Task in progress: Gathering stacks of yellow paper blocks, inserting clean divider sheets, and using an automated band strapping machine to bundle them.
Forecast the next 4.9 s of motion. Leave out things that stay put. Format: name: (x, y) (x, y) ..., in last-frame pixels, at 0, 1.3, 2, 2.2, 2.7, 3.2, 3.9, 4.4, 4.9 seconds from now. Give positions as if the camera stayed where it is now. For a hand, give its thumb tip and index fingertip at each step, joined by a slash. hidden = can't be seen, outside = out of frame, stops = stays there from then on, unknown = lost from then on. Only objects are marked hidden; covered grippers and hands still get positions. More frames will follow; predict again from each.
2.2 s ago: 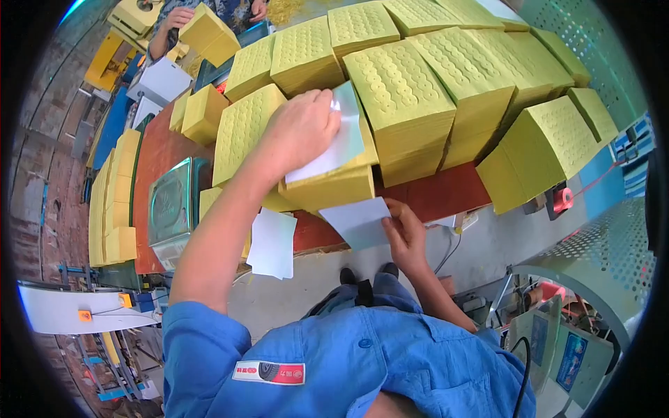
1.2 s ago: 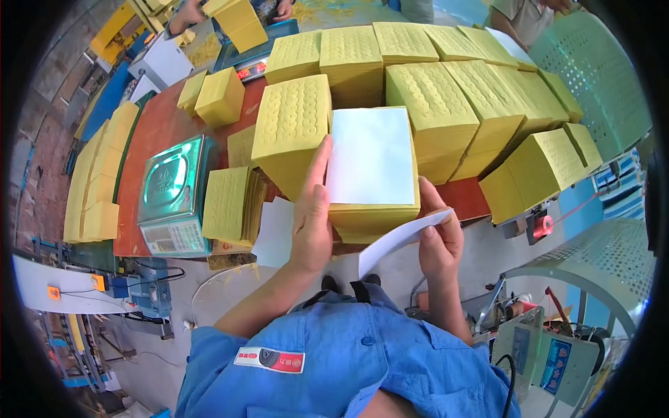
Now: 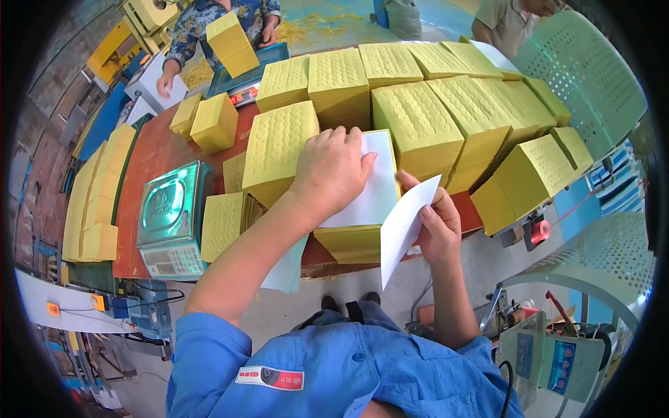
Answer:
yellow paper block stack: (358, 201) (355, 217) (398, 306) (422, 384) outside stops
white divider sheet: (366, 186) (371, 201) (388, 308) (419, 374) (450, 394) hidden hidden hidden hidden
white divider sheet: (405, 225) (389, 270) (421, 343) (438, 413) outside outside outside outside outside
left hand: (370, 158)/(354, 135) (371, 208)/(373, 167) (368, 328)/(408, 294) (400, 382)/(437, 370) (443, 406)/(456, 393) (454, 399)/(460, 386) (455, 391)/(459, 385) stops
right hand: (424, 209)/(419, 207) (394, 266)/(388, 261) (426, 333)/(431, 314) (434, 406)/(451, 393) outside outside outside stops

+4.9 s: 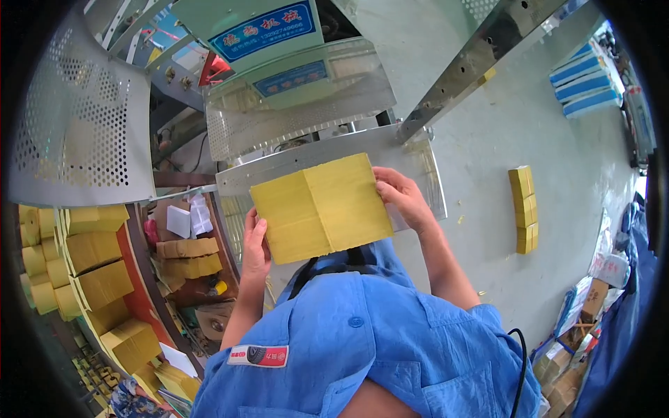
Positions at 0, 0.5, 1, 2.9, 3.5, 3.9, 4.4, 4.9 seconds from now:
yellow paper block stack: (322, 209) (321, 209) (335, 132) (340, 120) (337, 188) (341, 189) (371, 208) (509, 287)
white divider sheet: (394, 215) hidden hidden hidden (390, 171) (403, 179) (417, 189) hidden
left hand: (263, 222)/(265, 205) (255, 221)/(273, 207) (269, 141)/(280, 129) (292, 129)/(303, 121) (284, 206)/(278, 195) (287, 202)/(287, 198) (317, 188)/(329, 187) (515, 249)/(511, 252)
right hand: (378, 184)/(371, 172) (378, 183)/(371, 178) (381, 111)/(376, 112) (397, 114)/(383, 109) (400, 178)/(396, 171) (400, 172)/(397, 172) (422, 199)/(413, 193) (511, 300)/(508, 292)

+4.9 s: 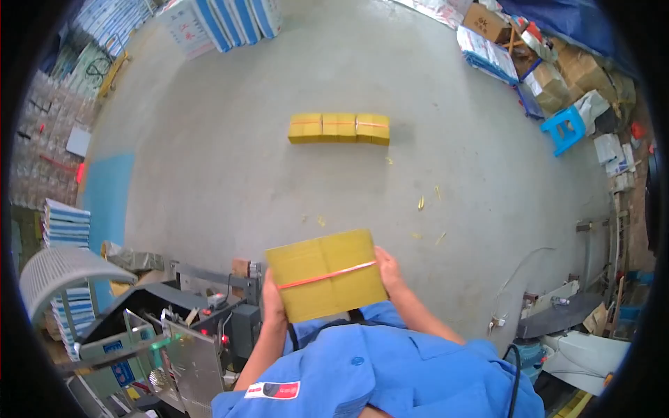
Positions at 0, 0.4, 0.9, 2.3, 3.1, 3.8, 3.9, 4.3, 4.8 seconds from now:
yellow paper block stack: (326, 275) (403, 168) (424, 128) (401, 136) (396, 56) (396, 56) hidden hidden hidden
left hand: (271, 268)/(283, 262) (356, 142)/(365, 146) (411, 114)/(405, 116) (394, 143)/(385, 136) (366, 73)/(370, 72) (444, 366)/(435, 360) (445, 392)/(436, 388) outside outside
right hand: (371, 249)/(361, 247) (438, 166)/(426, 167) (446, 140)/(438, 140) (414, 143)/(417, 144) (409, 63)/(400, 63) (344, 318)/(349, 332) (355, 376)/(361, 385) outside outside

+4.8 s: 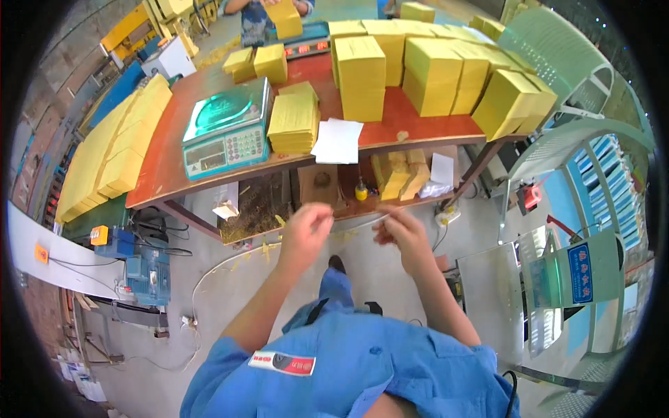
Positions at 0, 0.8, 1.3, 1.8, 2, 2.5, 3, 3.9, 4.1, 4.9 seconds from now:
left hand: (329, 222)/(329, 214) (350, 148)/(342, 139) (342, 139)/(341, 133) (353, 157)/(343, 138) (352, 158)/(342, 138) (353, 163)/(344, 139) (348, 161)/(342, 141) (345, 159)/(342, 146) (339, 157)/(340, 152) (344, 149)/(338, 153)
right hand: (389, 224)/(379, 215) (360, 144)/(353, 141) (364, 170)/(358, 169) (361, 164)/(354, 162) (360, 167)/(353, 164) (361, 169)/(354, 167) (367, 165)/(361, 161) (353, 179)/(349, 184) (351, 181)/(350, 185) (352, 160)/(347, 161)

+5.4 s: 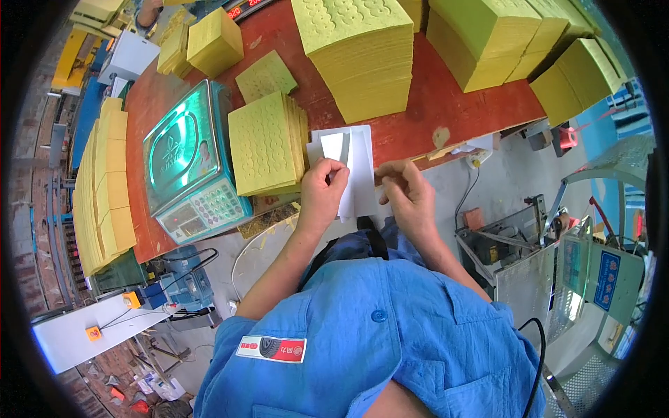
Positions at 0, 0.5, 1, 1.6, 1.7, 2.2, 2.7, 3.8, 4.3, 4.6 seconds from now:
yellow paper block stack: (356, 54) (356, 54) (356, 54) (356, 54) (356, 54) (349, 43) (369, 58) (401, 78) (410, 79) (415, 77)
white divider sheet: (334, 157) (329, 162) (277, 62) (331, 18) (331, 19) (344, 6) (364, 24) (412, 41) (424, 43) (428, 40)
white divider sheet: (360, 172) (357, 172) (405, 151) (438, 114) (438, 115) (405, 78) (396, 61) (352, 209) (347, 226) (349, 227)
small pile of white sheets: (316, 152) (316, 152) (316, 152) (316, 152) (316, 152) (316, 152) (316, 152) (316, 152) (337, 175) (338, 176)
left hand: (346, 172)/(343, 173) (338, 180)/(334, 163) (222, 69)/(199, 36) (297, 10)/outside (299, 10)/outside (339, 9)/outside (375, 28)/(358, 3) (416, 44)/(406, 13) (428, 43)/(413, 12) (430, 44)/(408, 13)
right hand: (382, 180)/(380, 175) (362, 168)/(372, 168) (439, 147)/(443, 153) (469, 102)/(469, 113) (468, 102)/(468, 114) (424, 68)/(417, 63) (395, 52)/(390, 53) (370, 208)/(369, 212) stops

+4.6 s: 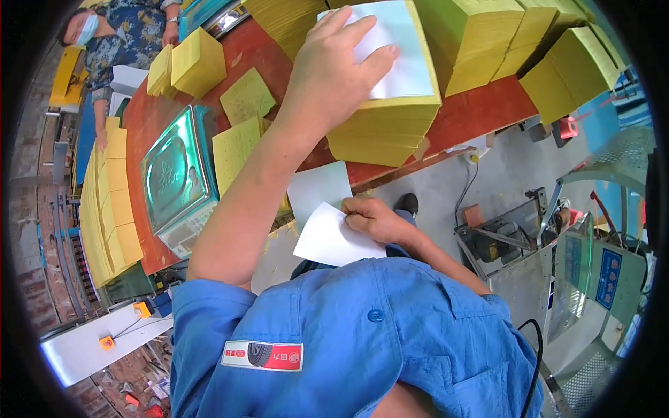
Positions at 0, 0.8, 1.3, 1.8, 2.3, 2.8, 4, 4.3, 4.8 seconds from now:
yellow paper block stack: (382, 92) (395, 85) (397, 88) (407, 74) (416, 50) (393, 115) (523, 342) stops
white divider sheet: (391, 52) (401, 39) (398, 37) (380, 32) (365, 54) (374, 105) (529, 310) (526, 296) hidden
white divider sheet: (334, 238) (335, 225) (319, 255) (437, 178) (420, 115) (430, 157) (518, 370) (515, 361) (517, 355)
small pile of white sheets: (319, 191) (333, 172) (332, 188) stops
left hand: (390, 58)/(369, 24) (403, 38)/(374, 14) (389, 47)/(376, 14) (372, 29)/(356, 4) (365, 36)/(337, 15) (373, 93)/(356, 45) (540, 314)/(545, 293) (530, 305)/(535, 286) (535, 308)/(533, 297)
right hand: (350, 219)/(350, 221) (349, 204)/(351, 208) (345, 243)/(346, 246) (450, 166)/(442, 159) (424, 107)/(419, 112) (440, 157)/(434, 161) (520, 366)/(524, 355) (523, 356)/(524, 346) (518, 352)/(525, 348)

